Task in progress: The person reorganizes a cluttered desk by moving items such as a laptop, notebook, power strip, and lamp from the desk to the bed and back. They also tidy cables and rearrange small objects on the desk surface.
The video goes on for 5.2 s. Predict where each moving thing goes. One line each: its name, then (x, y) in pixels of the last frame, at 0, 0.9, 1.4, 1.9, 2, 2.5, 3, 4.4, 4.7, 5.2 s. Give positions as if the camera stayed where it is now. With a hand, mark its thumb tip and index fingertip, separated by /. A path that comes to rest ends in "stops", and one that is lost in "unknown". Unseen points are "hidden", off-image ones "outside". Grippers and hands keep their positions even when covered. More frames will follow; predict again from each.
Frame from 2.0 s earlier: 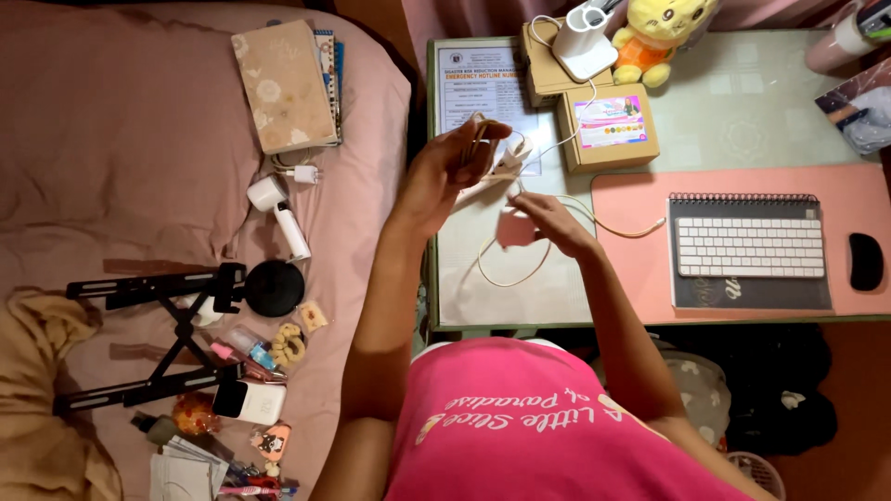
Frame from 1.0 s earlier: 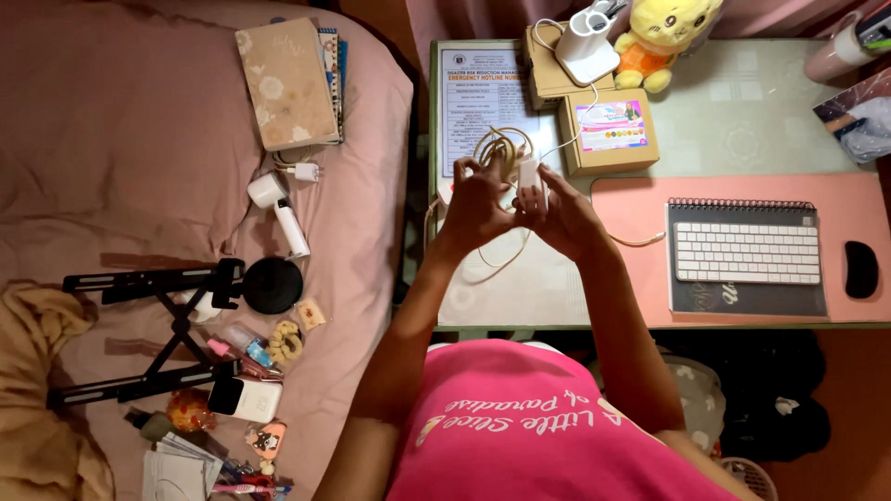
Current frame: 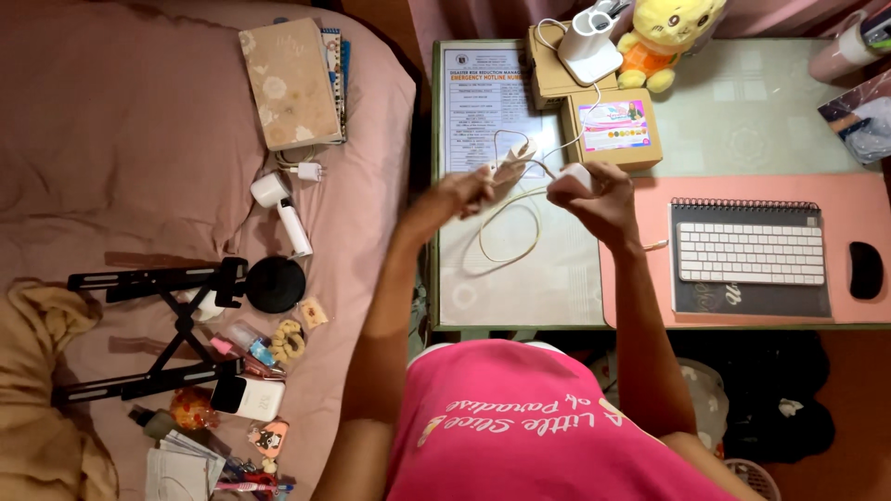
white charger with yellowish cable: (550, 181) (500, 203) (503, 207) (454, 163) (449, 146) (511, 226) (475, 169) (511, 175) (510, 246) (458, 187)
left hand: (482, 169)/(488, 197) (490, 160)/(504, 164) (487, 159)/(495, 178) (438, 125)/(452, 134) (456, 129)/(469, 136) (515, 180)/(525, 203) (432, 129)/(458, 129) (526, 179)/(529, 183) (526, 209)/(524, 230) (453, 167)/(470, 167)
right hand: (550, 196)/(564, 173) (483, 236)/(499, 188) (521, 184)/(525, 162) (531, 210)/(530, 211) (517, 229)/(513, 234) (554, 167)/(558, 175) (557, 197)/(550, 205) (537, 222)/(538, 236) (584, 196)/(597, 182) (530, 222)/(510, 220)

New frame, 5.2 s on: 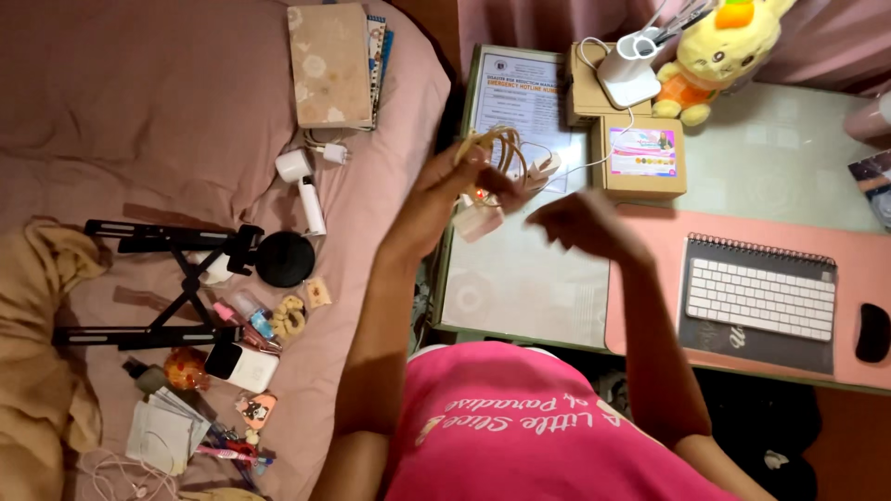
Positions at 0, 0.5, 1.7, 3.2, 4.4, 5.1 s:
white charger with yellowish cable: (487, 181) (470, 236) (377, 238) (354, 244) (291, 203) (259, 194)
left hand: (486, 160)/(502, 163) (488, 187)/(497, 199) (344, 221)/(372, 244) (346, 226)/(346, 225) (281, 166)/(275, 167) (249, 172)/(211, 158)
right hand: (550, 227)/(530, 222) (483, 222)/(487, 208) (309, 194)/(317, 217) (318, 197)/(308, 227) (346, 187)/(339, 189) (344, 196)/(334, 194)

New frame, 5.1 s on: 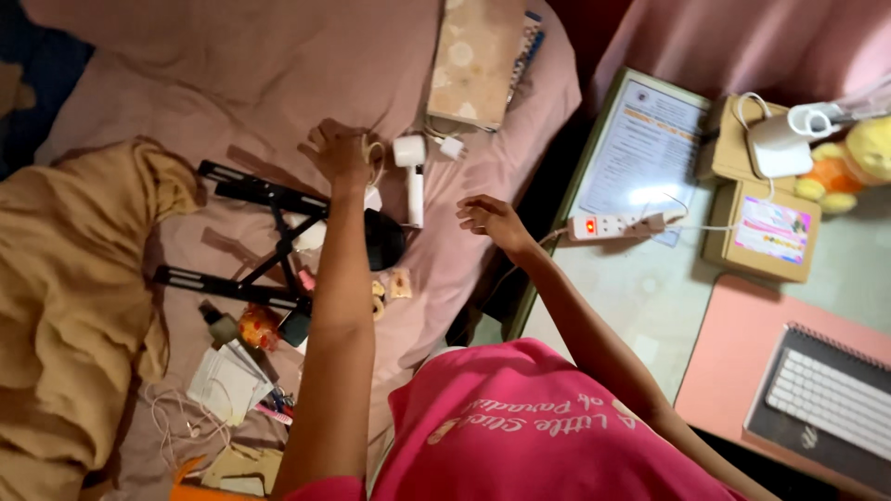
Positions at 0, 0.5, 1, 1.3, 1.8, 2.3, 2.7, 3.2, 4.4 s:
white power strip: (622, 225) (622, 225) (626, 226) (638, 221) (637, 219) (632, 226) (604, 229) (511, 251) (339, 250)
white and yellow desk lamp with pen holder: (789, 139) (789, 139) (789, 139) (789, 139) (813, 128) (803, 132) (762, 130) (637, 150) (459, 162)
left hand: (370, 152)/(340, 129) (439, 139)/(411, 116) (606, 215)/(610, 201) (634, 226)/(636, 188) (635, 236)/(643, 193) (623, 235)/(636, 211) (602, 243)/(605, 219) (510, 265)/(507, 250) (369, 256)/(346, 265)
right hand: (473, 213)/(462, 206) (501, 215)/(491, 210) (688, 200)/(689, 190) (791, 175)/(842, 166) (791, 129)/(887, 110) (787, 130)/(867, 112) (746, 128)/(801, 109) (617, 160)/(658, 125) (439, 179)/(468, 137)

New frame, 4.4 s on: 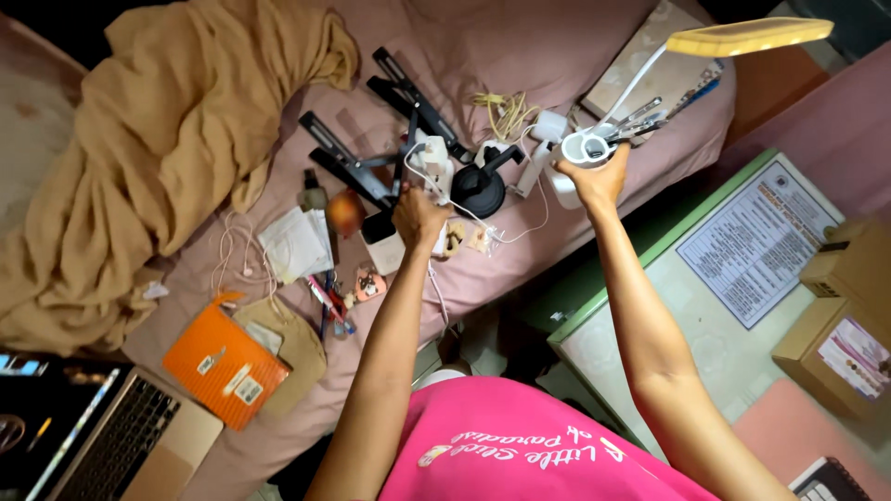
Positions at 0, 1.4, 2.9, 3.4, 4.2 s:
white and yellow desk lamp with pen holder: (582, 159) (586, 170) (551, 157) (564, 139) (572, 146)
white handheld fan: (540, 150) (545, 140) (527, 138) hidden hidden
left hand: (451, 202)/(427, 199) (536, 187)/(536, 163) (578, 155)/(560, 147) (601, 58)/(578, 29) (598, 78)/(589, 62)
right hand: (558, 162)/(606, 137) (569, 161)/(613, 136) (538, 155)/(593, 113) (536, 144)/(574, 116) (546, 158)/(593, 133)

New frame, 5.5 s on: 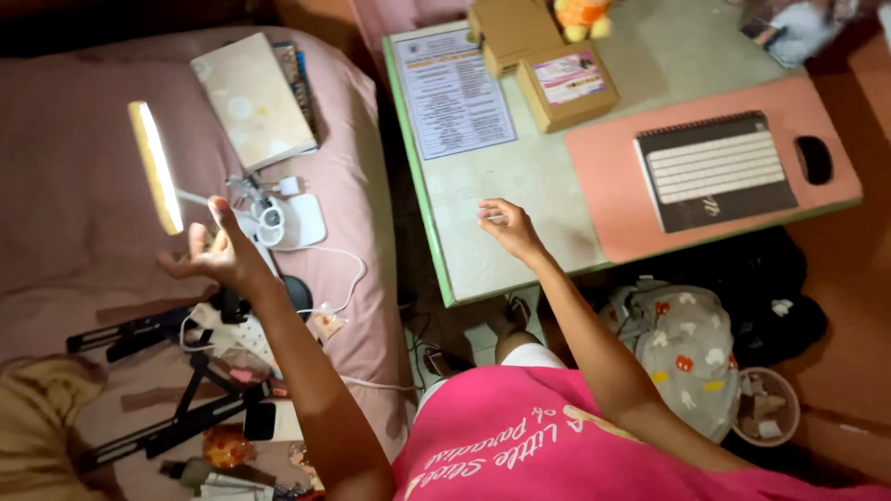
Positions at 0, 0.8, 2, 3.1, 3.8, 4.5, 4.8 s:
cardboard box with pink label: (568, 84) (568, 84) (546, 114) (522, 149) (502, 186) (514, 197) (522, 218)
plain brown cardboard box: (515, 28) (515, 28) (515, 28) (518, 35) (524, 85) (538, 99) (517, 154)
left hand: (221, 205)/(164, 249) (586, 173)/(581, 169) (552, 149)/(530, 146) (528, 150)/(500, 151) (502, 195)/(472, 202) (485, 180)/(467, 177) (476, 184)/(471, 186)
right hand: (480, 222)/(481, 207) (656, 132)/(655, 124) (588, 111)/(600, 95) (548, 34)/(568, 28) (556, 99)/(565, 87) (576, 108)/(574, 103) (572, 168)/(562, 141)

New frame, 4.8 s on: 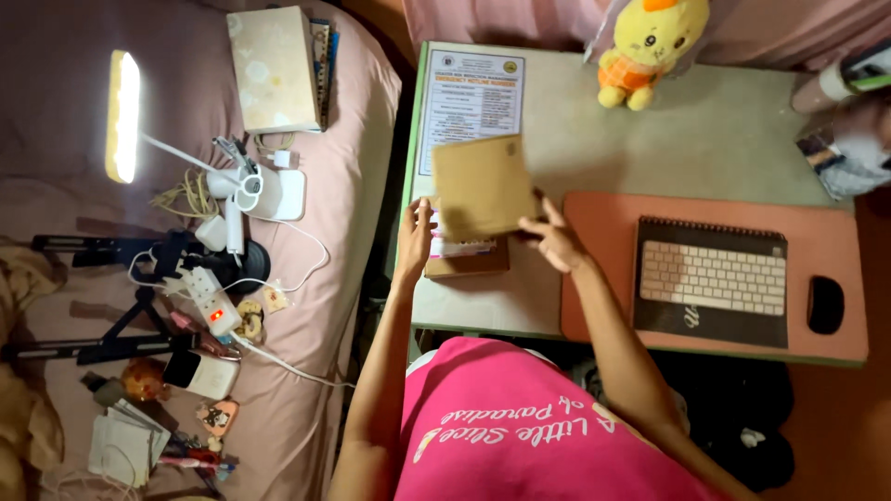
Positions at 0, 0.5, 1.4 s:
plain brown cardboard box: (482, 186) (464, 221) (486, 226)
left hand: (424, 204)/(425, 202) (447, 235)/(421, 218) (551, 200)/(541, 157)
right hand: (525, 222)/(532, 189) (504, 260)/(516, 227) (641, 136)/(669, 112)

